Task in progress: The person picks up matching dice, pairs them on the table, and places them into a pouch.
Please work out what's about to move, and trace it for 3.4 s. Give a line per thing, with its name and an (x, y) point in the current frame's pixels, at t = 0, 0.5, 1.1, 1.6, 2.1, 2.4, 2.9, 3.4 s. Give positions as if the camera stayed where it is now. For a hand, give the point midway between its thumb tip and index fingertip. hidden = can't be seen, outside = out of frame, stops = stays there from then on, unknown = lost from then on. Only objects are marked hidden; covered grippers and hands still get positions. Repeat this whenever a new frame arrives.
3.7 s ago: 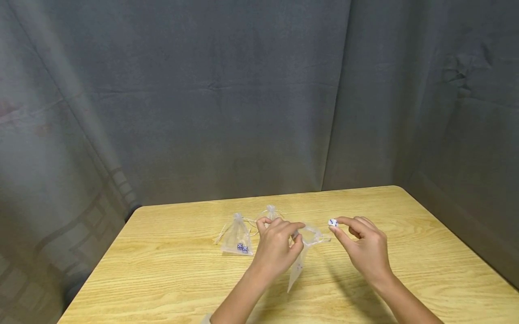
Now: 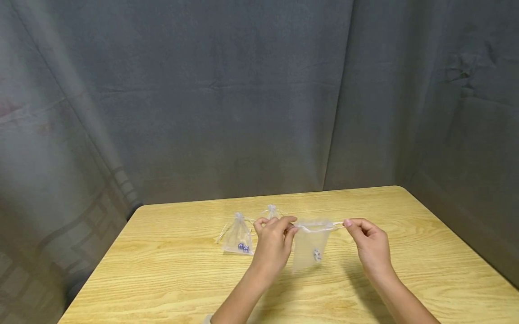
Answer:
sheer drawstring pouch with white dice: (311, 245) (312, 245) (313, 242) (312, 239) (314, 236) stops
left hand: (303, 227) (297, 229) (290, 227) (287, 225) (282, 223) stops
right hand: (350, 226) (355, 223) (360, 221) (365, 219) (376, 218) (379, 216) (379, 215) (366, 221)

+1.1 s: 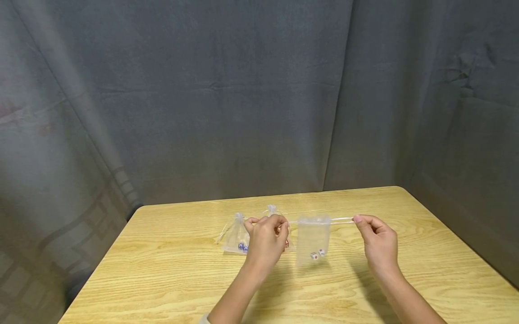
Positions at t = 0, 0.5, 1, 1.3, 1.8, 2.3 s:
right hand: (360, 221) (366, 219) (376, 217) (380, 216) (379, 215) (366, 221)

